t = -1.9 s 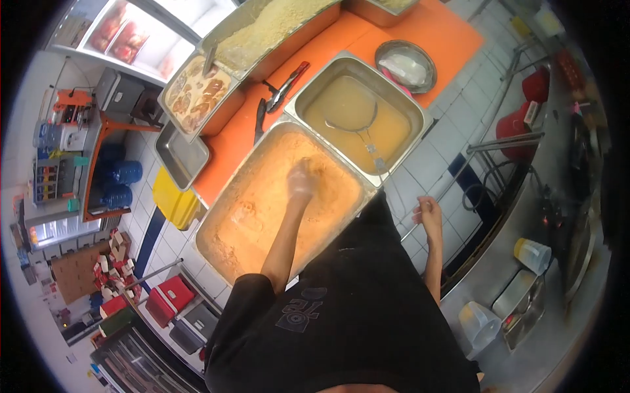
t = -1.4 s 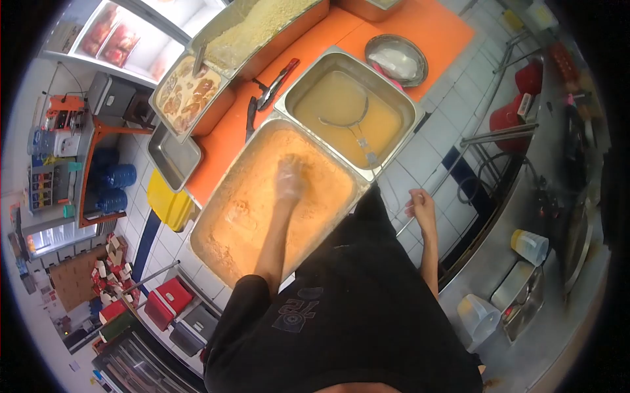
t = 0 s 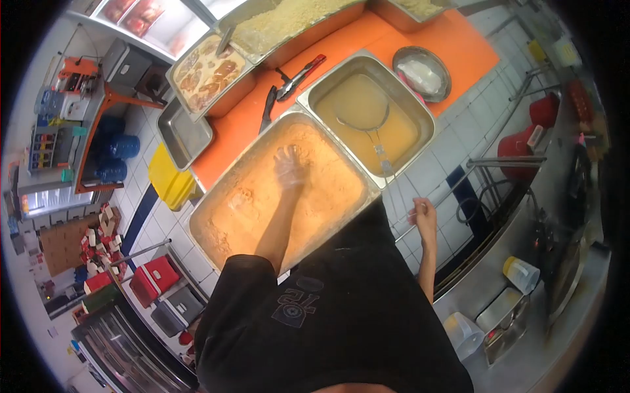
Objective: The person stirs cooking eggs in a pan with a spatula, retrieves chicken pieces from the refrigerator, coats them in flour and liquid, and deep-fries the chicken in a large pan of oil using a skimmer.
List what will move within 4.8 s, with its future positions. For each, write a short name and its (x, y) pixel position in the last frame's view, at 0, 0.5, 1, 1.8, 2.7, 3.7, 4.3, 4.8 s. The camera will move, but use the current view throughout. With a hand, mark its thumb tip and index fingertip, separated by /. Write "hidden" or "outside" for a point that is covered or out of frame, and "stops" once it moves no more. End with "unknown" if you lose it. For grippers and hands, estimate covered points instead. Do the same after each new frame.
flour-coated chicken piece: (292, 157) (295, 165) (297, 149) (297, 152) (285, 171) (249, 199) (246, 205) (226, 178)
left hand: (301, 163)/(288, 145) (306, 166)/(293, 150) (305, 156)/(295, 142) (301, 155)/(292, 140) (291, 177)/(277, 171) (269, 191)/(259, 175) (241, 210)/(232, 205) (233, 177)/(228, 176)
right hand: (417, 201)/(413, 202) (424, 209)/(420, 210) (421, 204)/(418, 204) (427, 217)/(423, 217) (408, 199)/(409, 193) (254, 173)/(251, 156) (314, 142)/(312, 123) (479, 183)/(479, 174)

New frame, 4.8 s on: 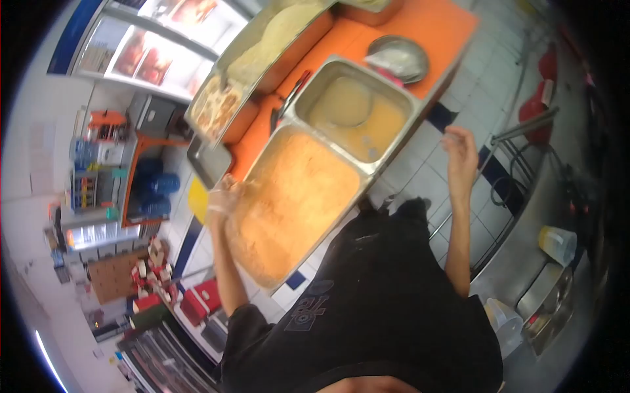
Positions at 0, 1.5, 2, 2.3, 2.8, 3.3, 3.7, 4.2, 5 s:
right hand: (447, 137)/(446, 129) (559, 203)/(559, 205) (594, 249)/(592, 273) (445, 270)/(434, 274) (296, 223)/(271, 230) (521, 228)/(502, 244) (581, 121)/(583, 126) (580, 123)/(584, 131) (579, 124)/(583, 131)

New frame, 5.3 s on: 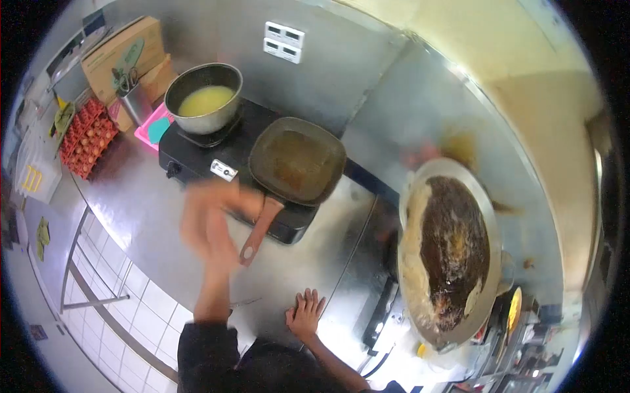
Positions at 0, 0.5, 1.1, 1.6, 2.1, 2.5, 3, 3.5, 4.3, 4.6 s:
wire mesh skimmer: (469, 306) (469, 306) (469, 306) (471, 311) (509, 321) (506, 312) (472, 321) (451, 302) (472, 282) (484, 274)
golden fried chicken bits: (440, 309) (440, 309) (440, 309) (440, 309) (440, 309) (440, 309) (440, 309) (440, 309) (458, 273) (469, 262)
left hand: (217, 211)/(232, 182) (346, 377)/(351, 365) outside outside outside/(454, 392) outside/(441, 390) outside/(431, 390) outside/(422, 391) outside/(416, 390) outside
right hand: (292, 308)/(301, 294) (310, 348)/(311, 343) (485, 360)/(485, 360) (481, 339)/(482, 338) (496, 363)/(492, 365) (516, 354)/(517, 351) (503, 351)/(504, 350) (483, 343)/(486, 343) (492, 337)/(491, 338) (498, 331)/(496, 331)

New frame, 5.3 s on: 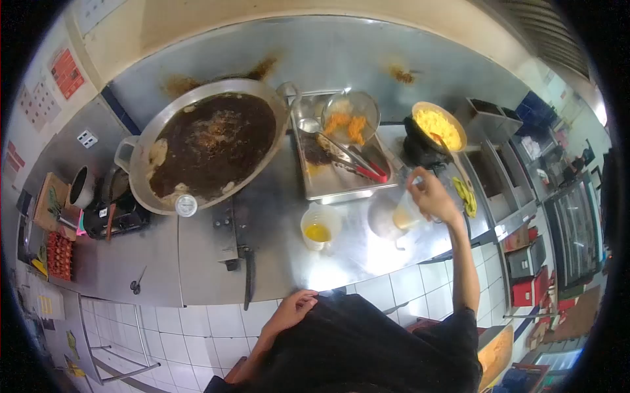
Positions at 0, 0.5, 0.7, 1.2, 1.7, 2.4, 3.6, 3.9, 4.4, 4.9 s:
wire mesh skimmer: (353, 120) (341, 157) (342, 153) (272, 83) (223, 102) (180, 124) (170, 159) (206, 113) (236, 102) (322, 74)
golden fried chicken bits: (345, 125) (320, 176) stops
left hand: (313, 301)/(316, 293) (324, 294)/(324, 286) (320, 292)/(320, 283) (300, 291)/(302, 281) (278, 288)/(279, 279) (267, 285)/(269, 276) (279, 289)/(280, 280) (285, 291)/(287, 282) (291, 292)/(292, 282) (305, 290)/(307, 281)
right hand: (411, 187)/(412, 188) (399, 208)/(396, 194) (406, 194)/(404, 188) (357, 102)/(361, 104) (259, 94)/(261, 94) (216, 110)/(218, 108) (239, 128)/(242, 127) (285, 101)/(288, 100) (311, 97)/(312, 97) (393, 128)/(393, 129)

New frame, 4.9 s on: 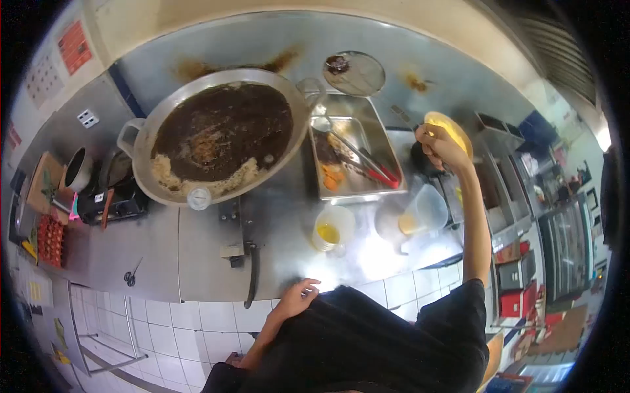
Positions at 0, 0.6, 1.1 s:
wire mesh skimmer: (357, 76) (360, 120) (358, 70)
right hand: (421, 138)/(420, 140) (387, 150)/(387, 147) (408, 110)/(409, 112)

